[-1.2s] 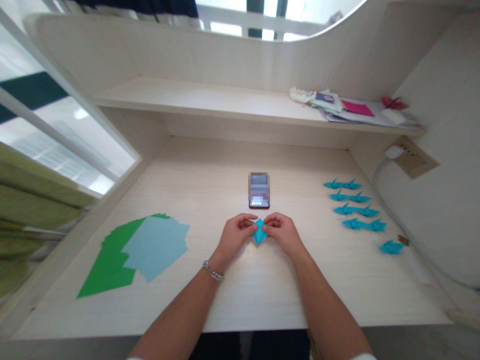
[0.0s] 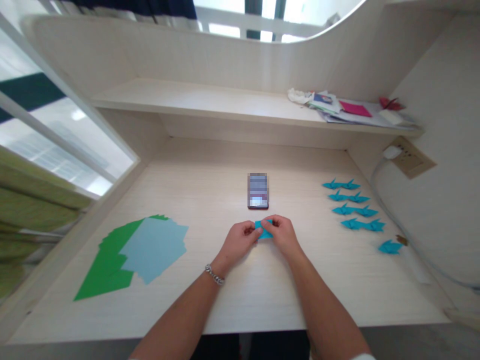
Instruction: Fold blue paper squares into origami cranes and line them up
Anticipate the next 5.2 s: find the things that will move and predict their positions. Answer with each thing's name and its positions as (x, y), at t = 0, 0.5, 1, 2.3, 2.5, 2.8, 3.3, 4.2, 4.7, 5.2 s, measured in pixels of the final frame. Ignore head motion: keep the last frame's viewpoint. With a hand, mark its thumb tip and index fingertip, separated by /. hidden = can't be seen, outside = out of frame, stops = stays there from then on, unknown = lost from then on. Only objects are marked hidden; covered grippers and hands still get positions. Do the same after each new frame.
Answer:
partly folded blue origami paper: (263, 230) (266, 223) (264, 226) (261, 223) (262, 223) (261, 224) (261, 224) (255, 221) stops
left hand: (263, 231)/(258, 239) (261, 226)/(262, 227) (258, 226)/(259, 225) (260, 232)/(257, 222) (260, 232)/(257, 222) (261, 232)/(258, 223) (258, 229)/(256, 224) (253, 224)/(256, 220) (251, 227)/(255, 215) (251, 227)/(254, 214)
right hand: (261, 223)/(262, 223) (269, 215)/(268, 215) (266, 223)/(266, 219) (266, 221)/(266, 219) (265, 221)/(266, 218) (264, 221)/(264, 218) (264, 222)/(263, 219) (259, 223)/(259, 213) (257, 231)/(256, 216) (262, 227)/(256, 219)

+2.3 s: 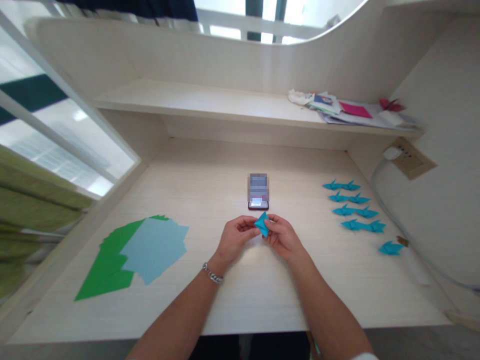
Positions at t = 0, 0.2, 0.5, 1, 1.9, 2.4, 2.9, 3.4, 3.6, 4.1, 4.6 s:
partly folded blue origami paper: (262, 224) (262, 224) (262, 225) (262, 225) (255, 222) (253, 225) (253, 225) (250, 224) (249, 224) (249, 225) (251, 228)
left hand: (260, 233)/(257, 223) (260, 233)/(258, 222) (261, 233)/(259, 223) (259, 229)/(256, 224) (254, 225)/(256, 221) (251, 228)/(256, 216) (251, 228)/(254, 214) (247, 227)/(253, 212) (248, 226)/(252, 212) (250, 222)/(252, 214) (255, 225)/(257, 218)
right hand: (266, 222)/(267, 219) (265, 222)/(266, 219) (265, 222)/(265, 219) (264, 223)/(264, 219) (260, 224)/(260, 214) (257, 232)/(256, 217) (263, 228)/(256, 220) (258, 229)/(253, 219) (258, 229)/(253, 219) (260, 220)/(253, 219) (257, 226)/(255, 220)

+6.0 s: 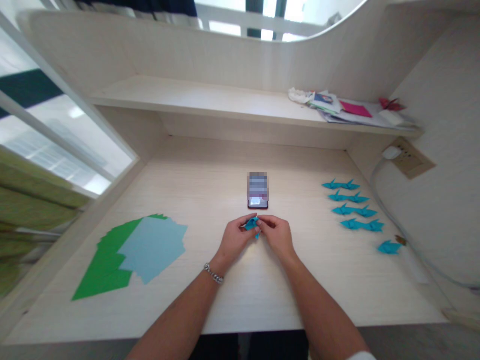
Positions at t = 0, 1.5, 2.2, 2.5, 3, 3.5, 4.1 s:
partly folded blue origami paper: (252, 224) (254, 227) (252, 229) (254, 231) (256, 235) (257, 236) (254, 229)
left hand: (261, 229)/(258, 215) (261, 239)/(260, 215) (257, 223)/(260, 224) (260, 228)/(260, 235) (262, 236)/(261, 242) (262, 237)/(257, 246) (258, 225)/(258, 227)

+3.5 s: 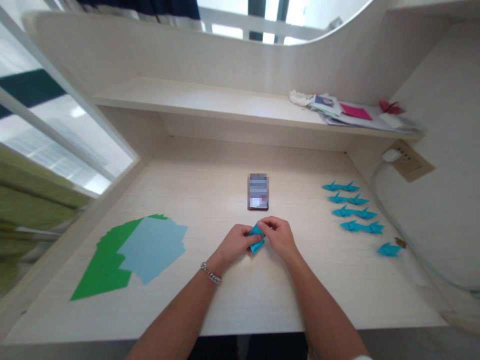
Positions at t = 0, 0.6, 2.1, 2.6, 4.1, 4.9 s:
left hand: (262, 239)/(257, 247) (258, 226)/(258, 228) (260, 230)/(261, 223) (257, 225)/(256, 223) stops

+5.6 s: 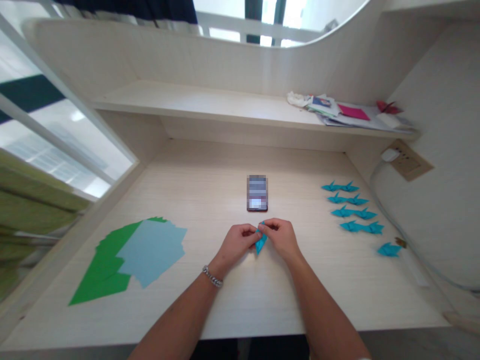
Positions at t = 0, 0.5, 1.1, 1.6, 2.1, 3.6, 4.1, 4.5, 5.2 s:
partly folded blue origami paper: (261, 241) (261, 240) (260, 233) (259, 229) (260, 224) (263, 220) (264, 221) (259, 226) (257, 232)
left hand: (264, 235)/(262, 239) (264, 236)/(263, 240) (261, 231)/(261, 234) (259, 230)/(258, 223) (261, 231)/(257, 218) (264, 232)/(257, 219) (264, 234)/(259, 221) (258, 229)/(255, 218) (254, 229)/(255, 226)
right hand: (260, 227)/(259, 226) (261, 225)/(260, 227) (263, 222)/(260, 220) (260, 228)/(259, 225) (261, 223)/(260, 221) (266, 218)/(265, 216) (267, 218)/(267, 216) (260, 225)/(259, 221) (261, 229)/(260, 224)

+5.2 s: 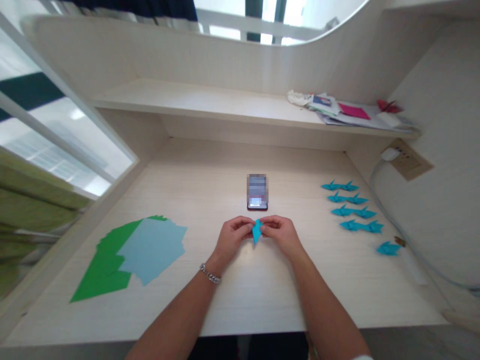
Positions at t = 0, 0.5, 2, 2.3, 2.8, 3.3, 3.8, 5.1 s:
partly folded blue origami paper: (257, 231) (256, 226) (259, 219) (260, 229) (258, 218) (253, 219) (252, 219) (255, 222)
left hand: (254, 227)/(255, 225) (258, 227)/(255, 221) (256, 225)/(257, 229) (258, 231)/(256, 237) (257, 224)/(256, 225) (253, 222)/(251, 219) stops
right hand: (261, 228)/(259, 223) (260, 225)/(261, 219) (260, 222)/(261, 231) (261, 223)/(261, 224) (265, 219)/(265, 215) (255, 230)/(254, 221) (256, 230)/(254, 221) (260, 225)/(259, 222)

